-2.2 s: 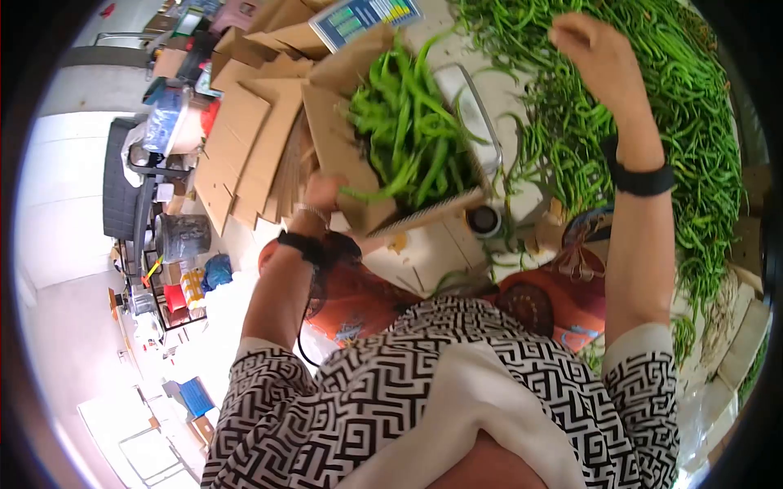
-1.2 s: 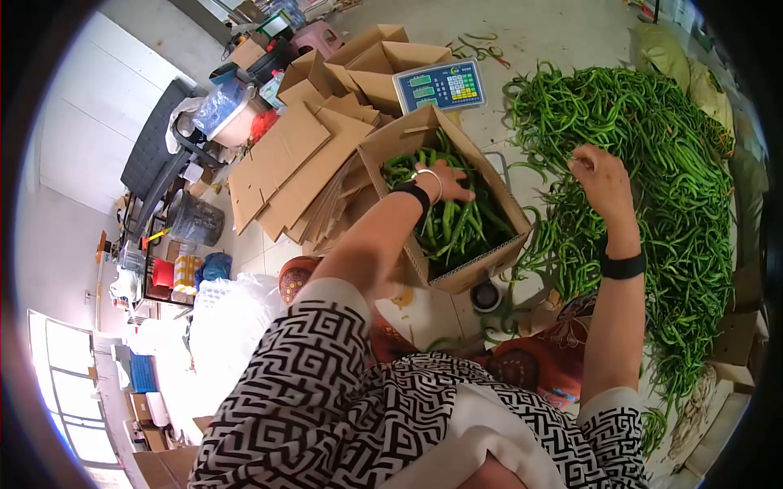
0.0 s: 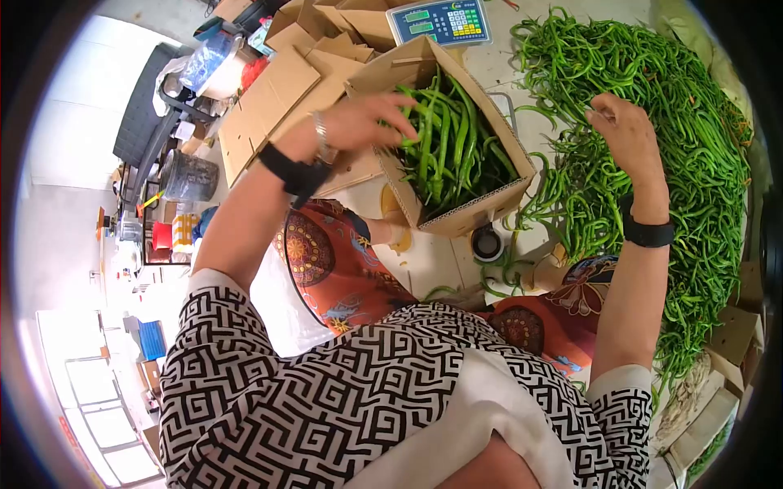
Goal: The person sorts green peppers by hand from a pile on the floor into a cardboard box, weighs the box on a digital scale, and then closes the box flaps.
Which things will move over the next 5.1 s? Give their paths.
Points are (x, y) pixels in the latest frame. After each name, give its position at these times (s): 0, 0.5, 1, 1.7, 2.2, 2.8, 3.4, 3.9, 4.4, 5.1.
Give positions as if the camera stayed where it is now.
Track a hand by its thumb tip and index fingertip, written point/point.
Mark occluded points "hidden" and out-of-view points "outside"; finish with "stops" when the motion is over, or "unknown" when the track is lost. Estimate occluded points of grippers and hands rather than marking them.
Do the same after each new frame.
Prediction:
open cardboard box of green peppers: (443, 138) (433, 132) (455, 151) (466, 164) (450, 172) (444, 168) (444, 140) stops
left hand: (397, 149)/(415, 139) (364, 118)/(362, 133) (388, 154)/(383, 149) (387, 163)/(392, 149) (372, 168)/(379, 156) (370, 166)/(377, 152) (371, 132)/(374, 124) (351, 104)/(352, 97) (314, 88)/(312, 86) (361, 71)/(354, 71)
right hand: (591, 112)/(599, 108) (489, 124)/(520, 118) (527, 151)/(546, 154) (541, 175)/(559, 178) (518, 176)/(543, 178) (510, 164)/(531, 168) (505, 134)/(521, 132) (527, 82)/(542, 91) (569, 141)/(575, 141) (529, 173)/(527, 169)

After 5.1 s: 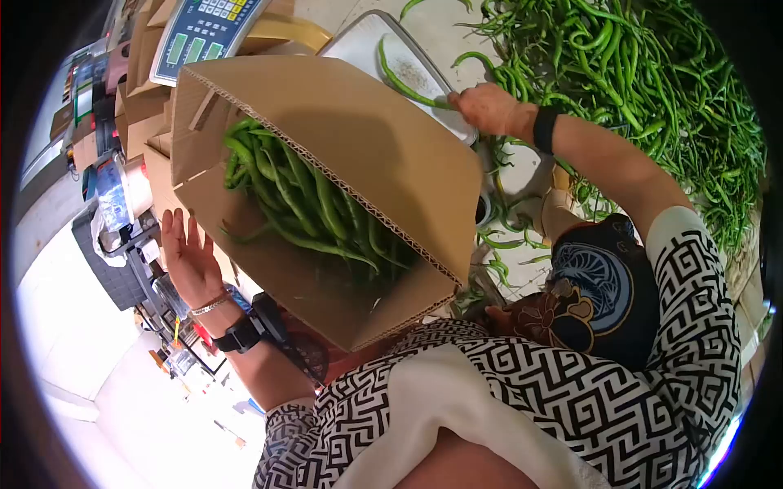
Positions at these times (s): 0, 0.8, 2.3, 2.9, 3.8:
open cardboard box of green peppers: (324, 196) (324, 196) (302, 185) (337, 128) (318, 170)
left hand: (169, 225)/(173, 209) (161, 249)/(161, 233) (155, 288)/(152, 265) (149, 289)/(146, 266) (151, 302)/(147, 282)
right hand: (468, 110)/(462, 105) (498, 171)/(480, 172) (333, 234)/(368, 150) (383, 64)/(390, 17) (366, 142)/(377, 102)

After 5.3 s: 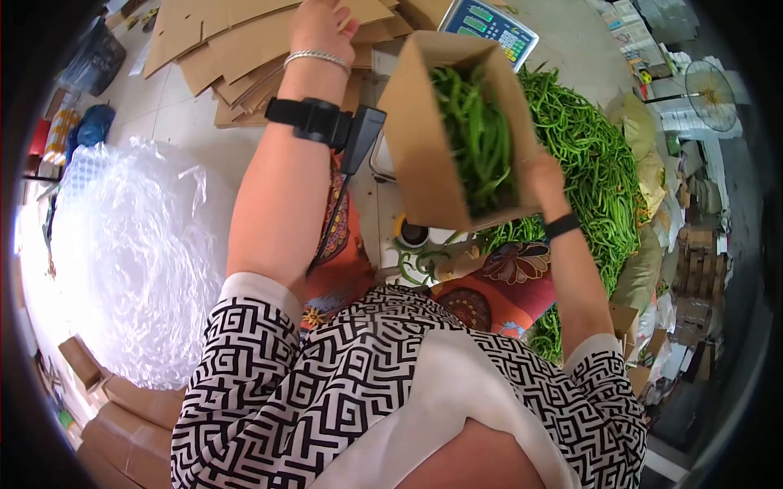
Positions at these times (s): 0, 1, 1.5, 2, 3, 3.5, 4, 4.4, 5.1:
long hooked green pepper: hidden hidden (542, 152) (615, 157) (468, 171) (462, 176) (458, 180) stops
left hand: outside outside outside outside outside outside outside (398, 13)/(389, 13) (425, 56)/(421, 43)
right hand: (526, 158)/(538, 153) (466, 211)/(457, 188) (552, 143)/(537, 144) (637, 124)/(611, 105) (473, 148)/(474, 98) (447, 173)/(449, 116) (508, 159)/(502, 123) (539, 298)/(545, 295) (560, 240)/(556, 243)

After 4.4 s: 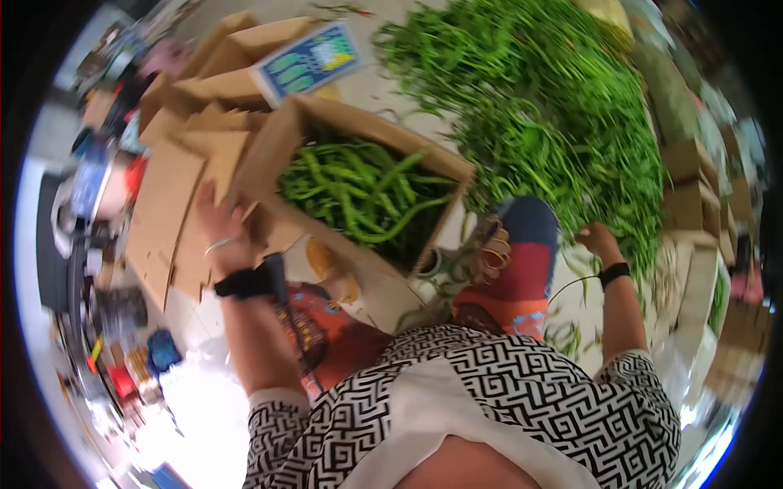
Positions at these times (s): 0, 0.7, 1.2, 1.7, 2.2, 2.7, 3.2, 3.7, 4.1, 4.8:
handful of green peppers: hidden (547, 137) (541, 139) (558, 151) (536, 157) (535, 160) (629, 154) (631, 40) (356, 191) (356, 191)
left hand: (208, 189)/(212, 182) (267, 169)/(260, 158) (255, 169)/(254, 166) (238, 175)/(243, 173) (263, 161)/(262, 163) (260, 161)/(270, 164) (197, 175)/(193, 182) (188, 216)/(188, 204) (184, 214)/(175, 210) (186, 198)/(188, 187)
right hand: (574, 234)/(580, 224) (552, 160)/(555, 160) (529, 145)/(554, 144) (555, 171)/(572, 156) (527, 171)/(551, 160) (538, 176)/(549, 169) (616, 166)/(620, 159) (620, 55)/outside (363, 119)/(365, 87) (514, 85)/(503, 76)

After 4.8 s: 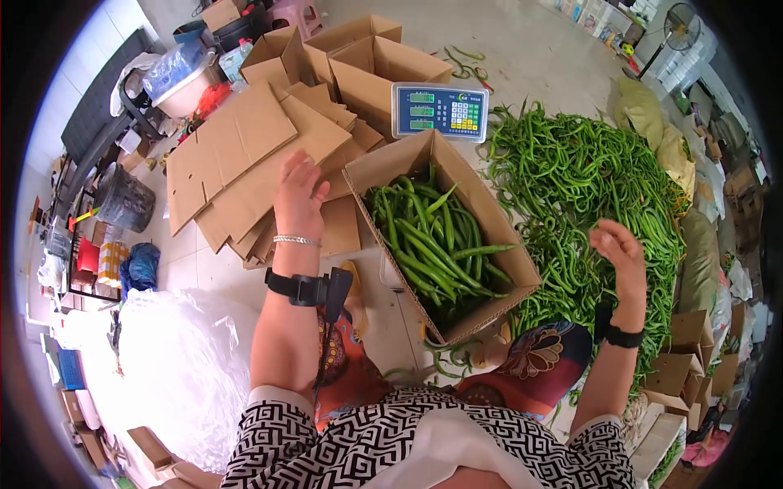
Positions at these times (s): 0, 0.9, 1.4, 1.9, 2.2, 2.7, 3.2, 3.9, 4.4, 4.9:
open cardboard box of green peppers: (439, 236) (439, 236) (439, 236) (439, 236) (439, 236) (439, 236) (439, 236) (439, 236) (441, 237) (447, 254)
left hand: (298, 163)/(299, 152) (425, 196)/(423, 181) (347, 164)/(342, 151) (335, 184)/(329, 165) (317, 171)/(312, 164) (325, 148)/(324, 143) (242, 185)/(236, 173) (213, 220)/(218, 203) (383, 219)/(351, 200) (387, 235)/(375, 225)
right hand: (607, 235)/(602, 223) (570, 313)/(565, 311) (598, 299)/(596, 292) (595, 203)/(591, 189) (576, 241)/(576, 230) (509, 293)/(503, 277) (553, 274)/(549, 262) (549, 230)/(551, 222) (501, 228)/(511, 220) (517, 267)/(531, 268)

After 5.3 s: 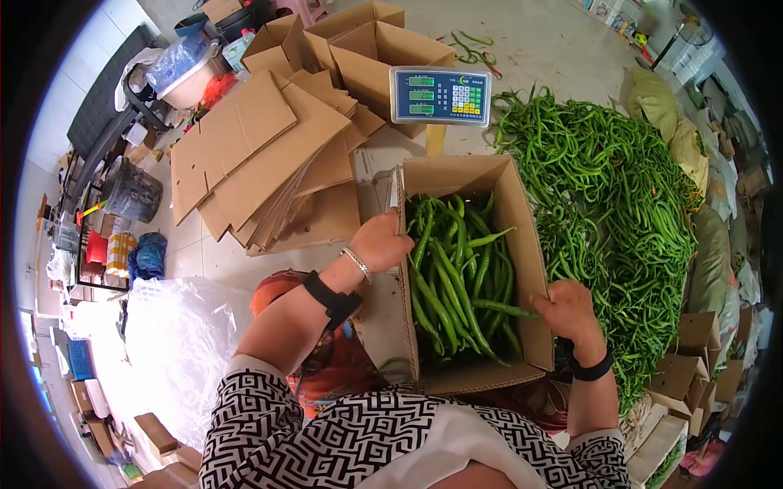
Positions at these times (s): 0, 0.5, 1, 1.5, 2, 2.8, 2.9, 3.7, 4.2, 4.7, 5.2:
open cardboard box of green peppers: (471, 275) (460, 268) (451, 257) (446, 233) (446, 230) (439, 225) stops
left hand: (404, 240)/(390, 230) (389, 237)/(376, 222) (382, 222)/(371, 223) (380, 202)/(370, 194) (376, 192)/(367, 186) (322, 146)/(319, 131) (316, 146)/(312, 131) (328, 139)/(323, 127) (331, 139)/(327, 127) (327, 140)/(329, 128) (296, 183)/(299, 88)
right hand: (536, 298)/(553, 307) (525, 291)/(542, 299) (515, 268)/(531, 271) (516, 242)/(529, 242) (509, 238)/(523, 235) (540, 191)/(547, 194) (542, 197)/(547, 196) (552, 204)/(556, 206) (550, 206)/(555, 208) (548, 207)/(553, 207) (634, 239)/(634, 229)

